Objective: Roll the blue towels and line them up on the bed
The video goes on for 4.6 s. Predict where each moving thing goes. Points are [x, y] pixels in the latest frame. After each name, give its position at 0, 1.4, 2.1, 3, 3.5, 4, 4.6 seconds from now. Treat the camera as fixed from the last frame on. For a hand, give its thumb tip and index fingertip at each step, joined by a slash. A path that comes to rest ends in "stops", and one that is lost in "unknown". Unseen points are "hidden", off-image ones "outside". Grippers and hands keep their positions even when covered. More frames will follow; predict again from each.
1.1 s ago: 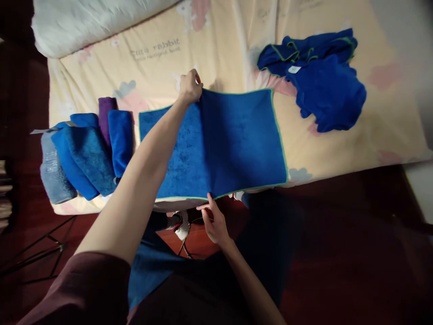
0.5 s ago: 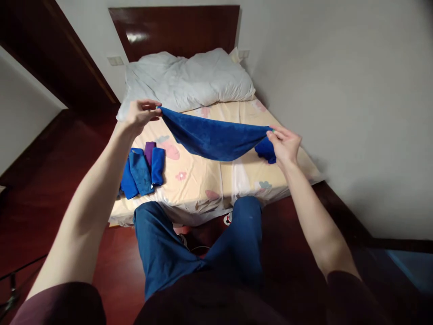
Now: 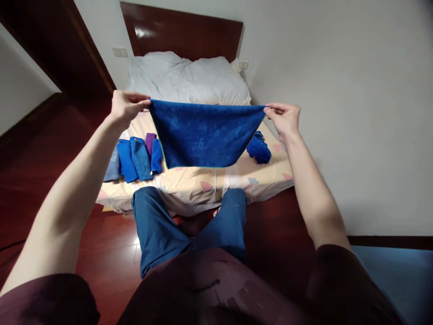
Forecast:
blue towel with green trim: [204, 134] [202, 148] [201, 160] [201, 160] [198, 162] stops
left hand: [153, 102]/[148, 98] [170, 123]/[166, 125] [171, 178]/[173, 181] [175, 174]/[172, 177] [182, 175]/[180, 174] [224, 175]/[221, 177] [223, 176]/[222, 178]

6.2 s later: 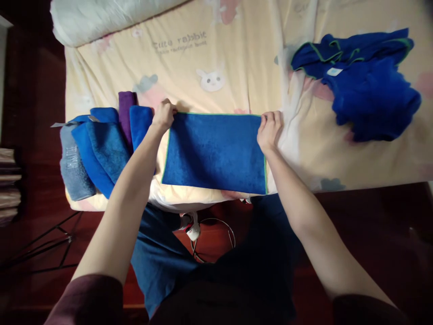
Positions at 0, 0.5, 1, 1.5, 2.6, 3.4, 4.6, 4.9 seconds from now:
blue towel with green trim: [215, 152] [217, 151] [214, 138] [212, 139] [208, 149] [207, 162] stops
left hand: [183, 109]/[181, 111] [175, 114]/[175, 112] [168, 105]/[166, 104] [186, 120]/[182, 113] [168, 182]/[176, 172] [161, 195]/[169, 185] [159, 186]/[161, 186] [159, 184]/[161, 183]

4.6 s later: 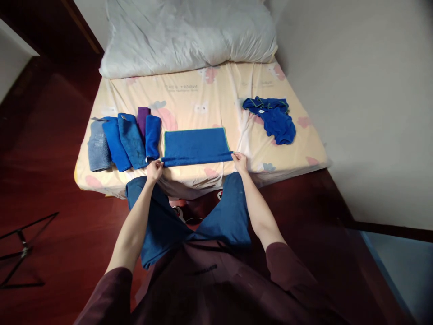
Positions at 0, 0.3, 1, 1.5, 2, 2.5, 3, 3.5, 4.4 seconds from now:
blue towel with green trim: [196, 147] [197, 147] [197, 147] [196, 147] [195, 147] [195, 154] [197, 159] stops
left hand: [163, 163]/[163, 165] [163, 162]/[163, 164] [163, 162]/[163, 162] [168, 168]/[171, 160] [164, 165]/[170, 158] [160, 170]/[165, 165] [162, 166]/[161, 168] [165, 170]/[165, 161] [163, 180]/[171, 169]
right hand: [231, 152]/[232, 155] [230, 152]/[231, 155] [230, 151]/[230, 153] [227, 164]/[224, 155] [230, 159]/[223, 152] [232, 167]/[226, 162] [232, 161]/[231, 165] [233, 165]/[232, 157] [232, 171]/[225, 165]

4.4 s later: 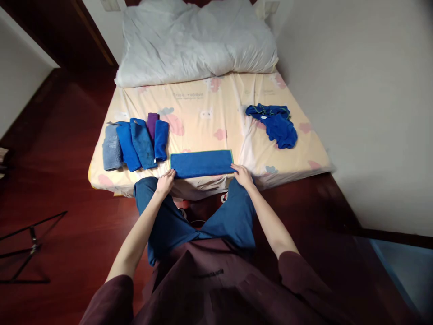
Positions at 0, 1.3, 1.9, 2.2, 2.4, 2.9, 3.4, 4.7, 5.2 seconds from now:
left hand: [170, 180]/[177, 170] [170, 172]/[169, 169] [178, 178]/[179, 164] [172, 178]/[177, 167] [172, 178]/[178, 166] [171, 168]/[172, 162] [170, 161]/[168, 158] [177, 162]/[176, 167] [178, 154]/[175, 161]
right hand: [236, 173]/[228, 166] [234, 164]/[234, 163] [230, 170]/[228, 159] [231, 171]/[226, 162] [233, 170]/[227, 161] [232, 159]/[232, 160] [230, 152]/[232, 156] [224, 161]/[220, 155] [225, 161]/[221, 158]

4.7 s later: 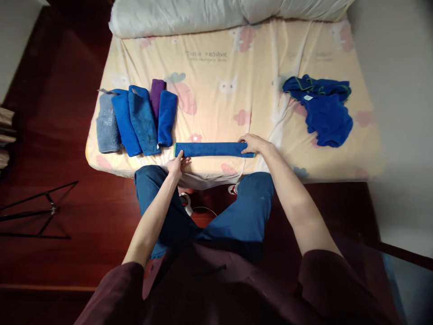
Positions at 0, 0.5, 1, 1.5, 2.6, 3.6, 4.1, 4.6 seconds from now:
blue towel with green trim: [214, 149] [213, 148] [212, 134] [152, 111] [106, 119] [119, 128] stops
plain bright blue towel: [328, 119] [328, 119] [328, 119] [328, 119] [328, 119] [328, 119] [329, 115] outside
left hand: [183, 150]/[182, 156] [184, 143]/[181, 150] [184, 124]/[183, 127] [61, 91]/[59, 86] outside [160, 187]/[160, 170] unknown
right hand: [242, 153]/[238, 144] [243, 154]/[238, 149] [238, 157]/[237, 155] [176, 158]/[180, 151] [130, 167]/[132, 160] [303, 158]/[306, 151] [313, 132]/[316, 123] outside

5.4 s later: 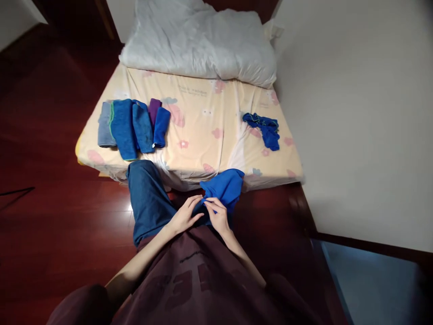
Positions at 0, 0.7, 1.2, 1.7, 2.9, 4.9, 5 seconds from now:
plain bright blue towel: [223, 190] [181, 199] [143, 195] [151, 195] [211, 159] [220, 148] [221, 149]
left hand: [202, 213]/[204, 199] [158, 201]/[162, 200] [133, 184]/[127, 184] [93, 183]/[88, 186] unknown
right hand: [209, 204]/[202, 202] [187, 217]/[182, 215] [205, 212]/[202, 211] [225, 208]/[235, 210] [310, 174]/[317, 175] [270, 166]/[270, 167] [270, 169]/[269, 170]

